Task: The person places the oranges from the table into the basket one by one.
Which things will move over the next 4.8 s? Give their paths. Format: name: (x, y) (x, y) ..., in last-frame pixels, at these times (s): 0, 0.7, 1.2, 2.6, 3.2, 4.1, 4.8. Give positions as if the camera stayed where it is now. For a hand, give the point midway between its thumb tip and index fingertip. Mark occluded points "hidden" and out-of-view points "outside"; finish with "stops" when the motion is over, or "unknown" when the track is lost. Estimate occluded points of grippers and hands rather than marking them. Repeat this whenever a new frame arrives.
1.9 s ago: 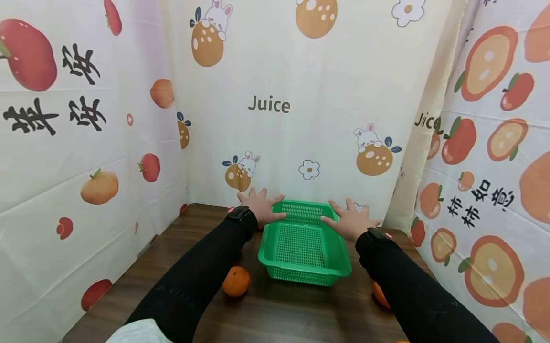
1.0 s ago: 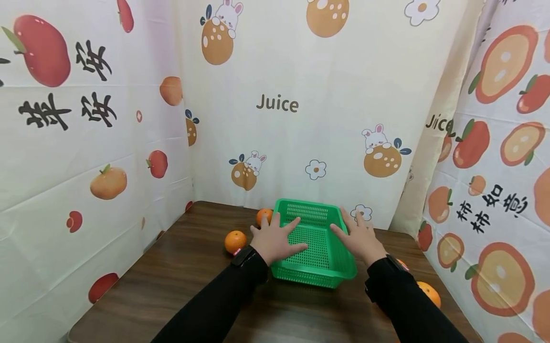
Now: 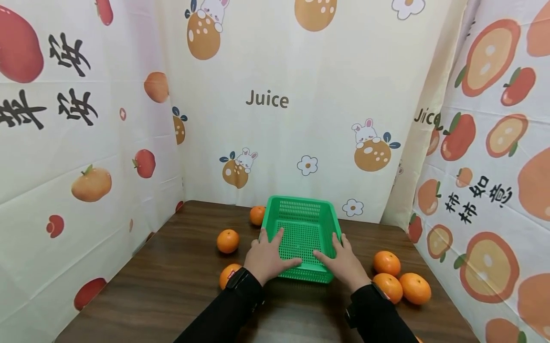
orange: (404, 342) (404, 342) (404, 342) (404, 342) (404, 342) (404, 342) outside
left hand: (292, 244) (289, 243) (288, 242) (282, 247) (281, 248) (283, 254) (283, 254)
right hand: (326, 244) (327, 250) (327, 249) (331, 251) (357, 266) (392, 301) (383, 320)

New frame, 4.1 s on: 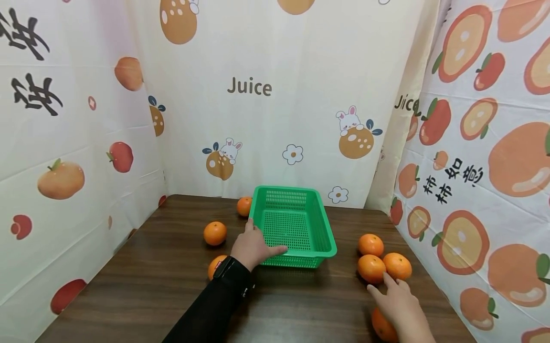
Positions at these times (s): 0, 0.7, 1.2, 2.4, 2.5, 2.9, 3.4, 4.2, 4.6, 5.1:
orange: (385, 324) (385, 327) (385, 330) (392, 276) (388, 276) (376, 274) (367, 269) (338, 247) (330, 241) (326, 239)
right hand: (377, 282) (369, 300) (369, 305) (408, 257) (400, 255) (384, 258) (369, 254) (340, 237) (332, 230) (328, 228)

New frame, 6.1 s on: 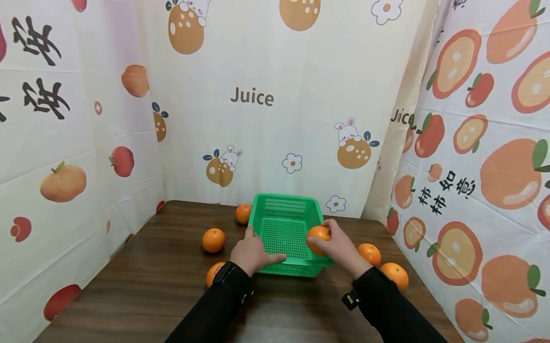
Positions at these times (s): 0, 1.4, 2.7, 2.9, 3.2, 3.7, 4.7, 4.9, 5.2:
orange: (319, 240) (309, 241) (306, 245) (305, 246) (304, 246) (302, 248) stops
right hand: (316, 234) (301, 243) (297, 247) (296, 248) (296, 250) stops

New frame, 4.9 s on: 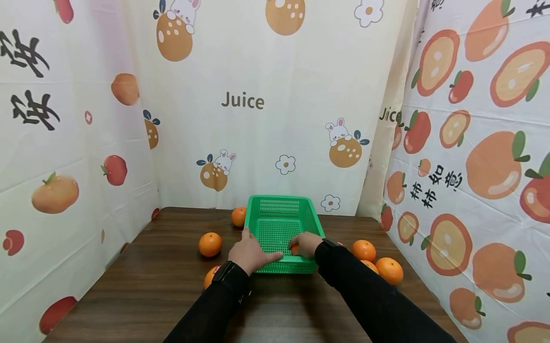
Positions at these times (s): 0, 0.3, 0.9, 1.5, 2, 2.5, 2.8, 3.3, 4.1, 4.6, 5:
right hand: (292, 254) (292, 254) (291, 253) (295, 252) (291, 253) (291, 253) (290, 253) (290, 253) (289, 246) (293, 244) (301, 245)

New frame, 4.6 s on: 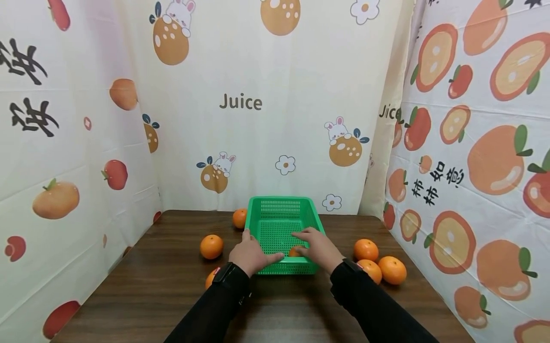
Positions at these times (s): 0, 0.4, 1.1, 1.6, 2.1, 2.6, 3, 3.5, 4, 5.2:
orange: (370, 272) (370, 272) (370, 272) (370, 272) (370, 272) (370, 272) (370, 272) (365, 272) (366, 273) (365, 284)
right hand: (294, 244) (302, 245) (318, 246) (330, 255) (344, 260) (356, 263) (362, 267) (361, 273) (366, 274) (357, 286)

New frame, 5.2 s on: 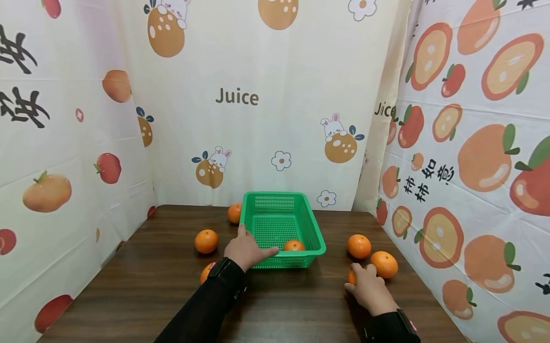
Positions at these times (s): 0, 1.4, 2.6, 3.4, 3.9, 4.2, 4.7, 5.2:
orange: (358, 277) (358, 280) (356, 280) (355, 276) (351, 269) (348, 267) (341, 261) (336, 253)
right hand: (350, 280) (351, 284) (351, 284) (349, 278) (345, 269) (341, 266) (334, 260) (328, 252)

